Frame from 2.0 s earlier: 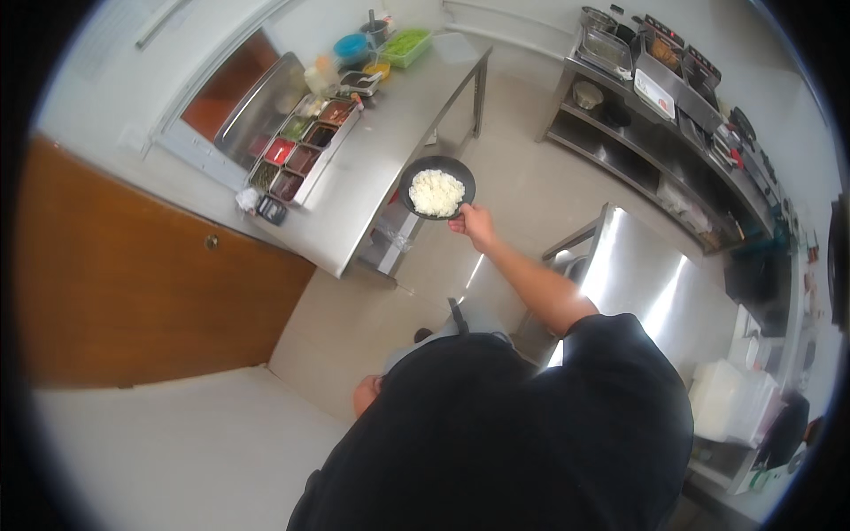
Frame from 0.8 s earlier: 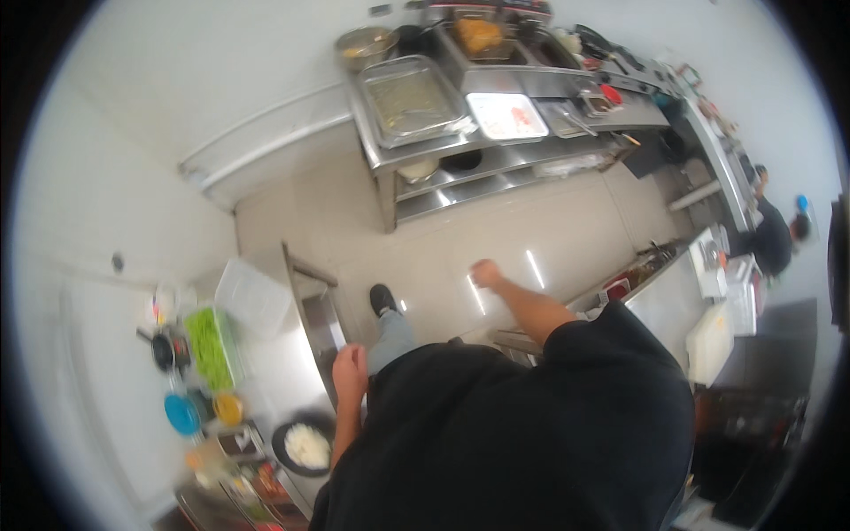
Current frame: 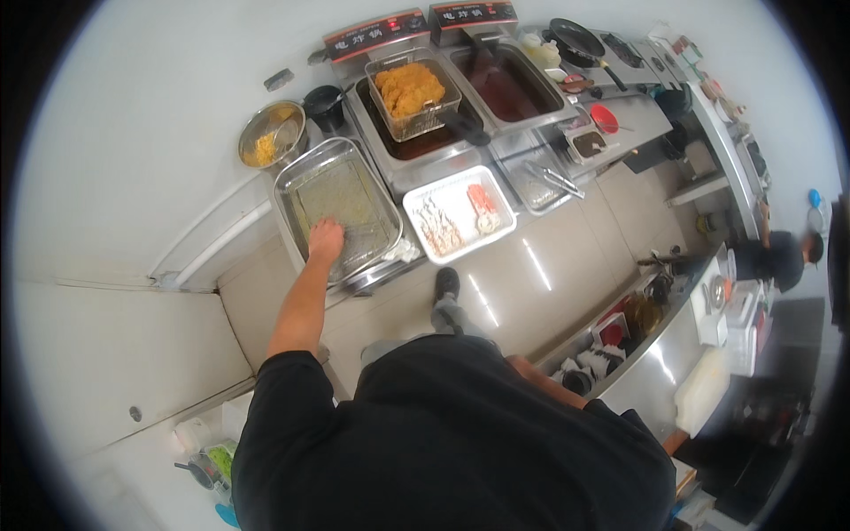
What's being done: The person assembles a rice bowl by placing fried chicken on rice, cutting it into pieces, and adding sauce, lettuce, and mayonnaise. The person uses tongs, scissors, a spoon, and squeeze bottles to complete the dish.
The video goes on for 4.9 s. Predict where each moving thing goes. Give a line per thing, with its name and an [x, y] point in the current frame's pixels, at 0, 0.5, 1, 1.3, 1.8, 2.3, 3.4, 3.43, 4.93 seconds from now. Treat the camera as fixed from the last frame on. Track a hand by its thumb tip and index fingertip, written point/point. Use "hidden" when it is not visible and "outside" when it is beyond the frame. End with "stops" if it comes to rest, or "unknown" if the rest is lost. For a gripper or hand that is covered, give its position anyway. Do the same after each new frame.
metal tongs: hidden [366, 100] [401, 86] [401, 91] [402, 100] [414, 106] [301, 396] [310, 409] [342, 516]
fried chicken cutlet: [416, 96] [416, 96] [416, 96] [416, 96] [417, 101] [419, 102] [287, 381] [297, 396] [334, 511]
left hand: [338, 236]/[338, 234] [345, 119]/[341, 116] [379, 81]/[380, 77] [384, 87]/[382, 82] [384, 94]/[375, 97] [395, 100]/[391, 102] [318, 412]/[316, 399] [326, 424]/[324, 411] [351, 518]/[347, 512]
right hand: [498, 370]/[494, 367] [546, 283]/[541, 285] [534, 307]/[530, 311] [541, 307]/[537, 311] [538, 294]/[532, 297] [539, 290]/[533, 293] [496, 266]/[494, 269] [491, 270]/[490, 271] [207, 453]/[210, 451]

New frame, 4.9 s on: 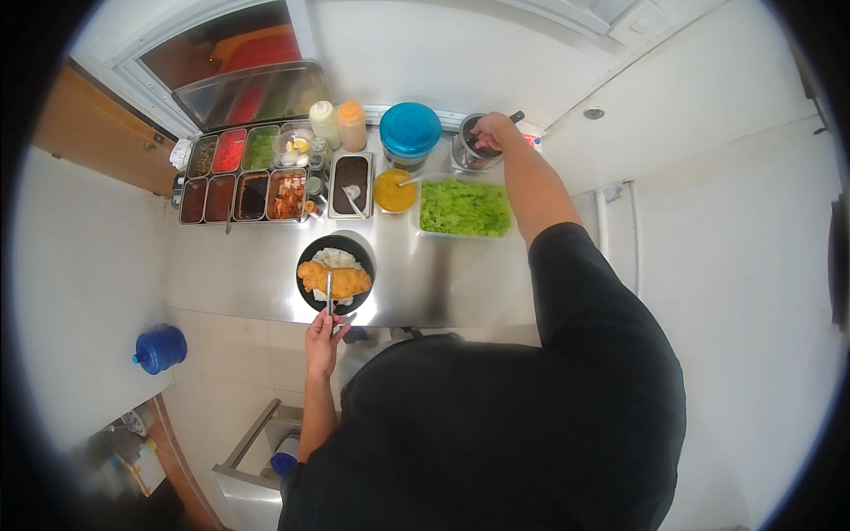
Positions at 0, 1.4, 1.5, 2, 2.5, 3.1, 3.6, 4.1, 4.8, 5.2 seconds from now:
metal tongs: [329, 297] [332, 273] [332, 269] [335, 269] [338, 267] [337, 265] [340, 274] stops
fried chicken cutlet: [333, 280] [342, 257] [342, 253] [343, 254] [344, 253] [344, 251] [345, 260] stops
black-handled scissors: hidden [479, 198] [441, 249] [369, 301] [373, 290] [372, 288] [377, 290] [381, 299] [378, 312] [379, 294]
left hand: [327, 316]/[334, 310] [328, 293]/[334, 286] [330, 286]/[335, 281] [331, 281]/[340, 280] [335, 285]/[339, 280] [334, 283]/[338, 280] [337, 293]/[341, 288] stops
right hand: [474, 130]/[477, 138] [472, 192]/[469, 195] [437, 245]/[432, 239] [366, 297]/[364, 304] [369, 284]/[368, 290] [369, 286]/[366, 290] [370, 290]/[370, 291] [381, 296]/[376, 303] [371, 310]/[376, 316] [376, 302]/[386, 311]

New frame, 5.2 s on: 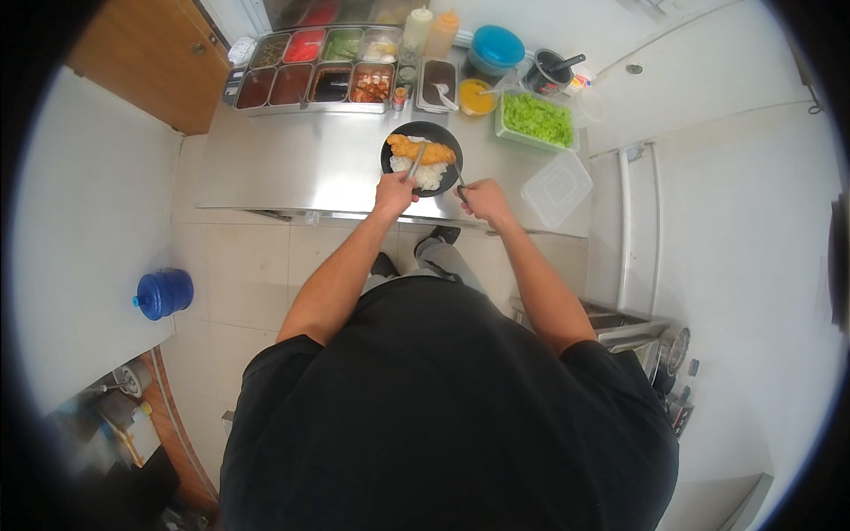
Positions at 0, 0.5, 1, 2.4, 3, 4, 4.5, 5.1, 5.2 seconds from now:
metal tongs: [414, 165] [415, 164] [415, 165] [415, 168] [413, 170] [409, 205] [397, 190] [392, 182] [393, 182]
fried chicken cutlet: [421, 151] [421, 152] [422, 153] [419, 157] [420, 157] [420, 173] [414, 164] stops
black-handled scissors: [460, 183] [451, 173] [448, 173] [444, 175] [452, 187] [452, 207] [441, 207] [441, 171] [439, 173]
left hand: [414, 181]/[413, 178] [413, 181]/[415, 180] [415, 181]/[418, 182] [415, 186]/[416, 186] [411, 186]/[412, 190] [400, 218]/[401, 221] [390, 203]/[396, 210] [380, 194]/[384, 201] [381, 194]/[384, 201]
right hand: [456, 190]/[463, 203] [452, 167]/[443, 181] [449, 165]/[442, 180] [444, 169]/[436, 183] [451, 188]/[442, 197] [450, 206]/[445, 215] [442, 204]/[437, 214] [434, 167]/[436, 177] [431, 169]/[432, 177]

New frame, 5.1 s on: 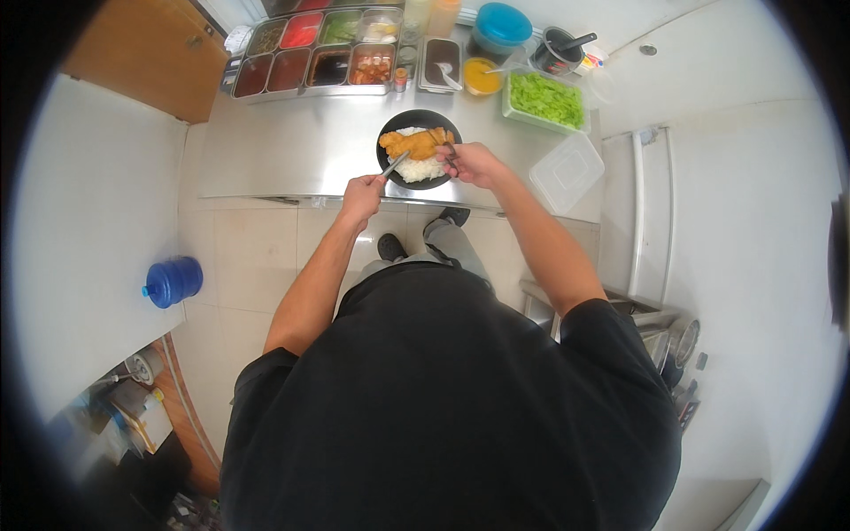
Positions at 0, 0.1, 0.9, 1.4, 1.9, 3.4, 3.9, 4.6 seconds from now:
metal tongs: [394, 165] [395, 164] [390, 138] [389, 139] [388, 139] [387, 138] [393, 156] [391, 154]
fried chicken cutlet: [416, 143] [416, 143] [421, 130] [419, 130] [418, 129] [418, 126] [421, 138] [422, 137]
black-handled scissors: [445, 153] [443, 155] [453, 170] [434, 162] [434, 161] [434, 172] [452, 193] [440, 167]
left hand: [382, 177]/[387, 184] [383, 177]/[387, 184] [377, 147]/[376, 151] [375, 146]/[377, 155] [375, 145]/[376, 154] [374, 146]/[376, 153] [379, 162]/[381, 173] [376, 159]/[379, 170]
right hand: [438, 149]/[440, 159] [435, 151]/[436, 160] [450, 168]/[445, 179] [430, 152]/[422, 166] [428, 154]/[425, 167] [429, 169]/[428, 180] [448, 192]/[447, 202] [433, 161]/[429, 174]

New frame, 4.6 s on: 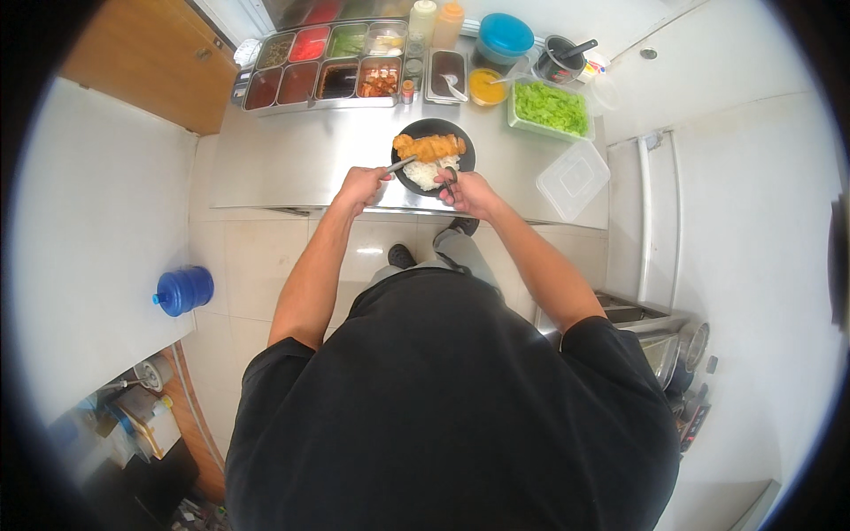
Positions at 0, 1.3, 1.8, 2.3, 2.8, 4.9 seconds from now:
metal tongs: [400, 165] [396, 158] [395, 154] [396, 147] [392, 150] [403, 161]
black-handled scissors: [448, 177] [436, 156] [444, 170] [438, 169] [438, 174] [468, 199]
left hand: [385, 170]/[388, 180] [385, 165]/[385, 172] [385, 160]/[388, 168] [383, 152]/[385, 161] [381, 156]/[376, 163] [396, 168]/[392, 171]
right hand: [440, 171]/[437, 184] [426, 154]/[428, 165] [441, 168]/[438, 179] [430, 171]/[429, 179] [432, 178]/[442, 192] [459, 197]/[470, 210]

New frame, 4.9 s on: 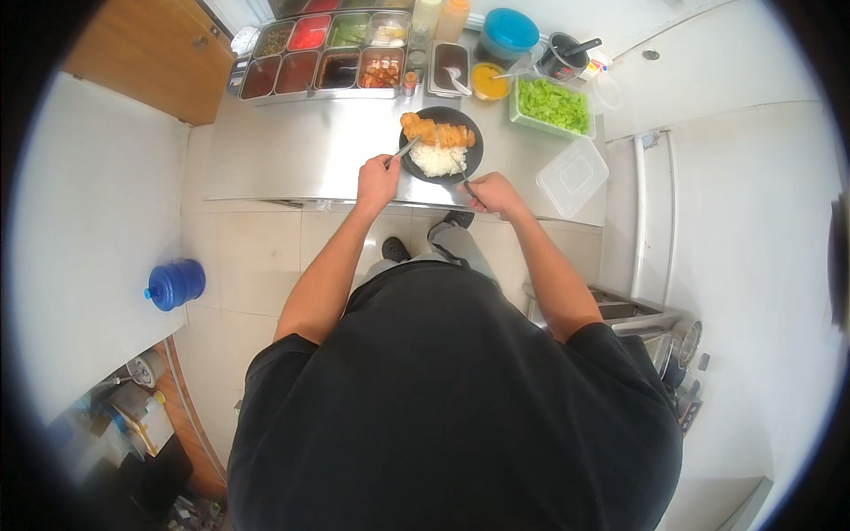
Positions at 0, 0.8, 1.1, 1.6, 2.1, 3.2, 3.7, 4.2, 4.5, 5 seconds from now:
metal tongs: [404, 150] [407, 138] [406, 144] [407, 145] [408, 145] [407, 145] [408, 141] [407, 144] [396, 137] [398, 131]
black-handled scissors: [469, 190] [446, 163] [441, 157] [443, 155] [441, 155] [455, 168] [436, 150] [436, 154] [436, 154] [445, 143]
left hand: [396, 156]/[392, 160] [394, 143]/[399, 155] [395, 147]/[399, 159] [397, 149]/[403, 161] [397, 149]/[401, 161] [394, 151]/[393, 164] [395, 145]/[399, 158] [394, 148]/[394, 160] [388, 146]/[380, 158] [391, 134]/[383, 147]
right hand: [459, 187]/[470, 201] [442, 159]/[436, 172] [438, 149]/[432, 164] [436, 146]/[433, 162] [433, 150]/[432, 162] [448, 158]/[444, 174] [432, 142]/[427, 158] [429, 146]/[426, 159] [428, 147]/[426, 158] [437, 141]/[434, 151]

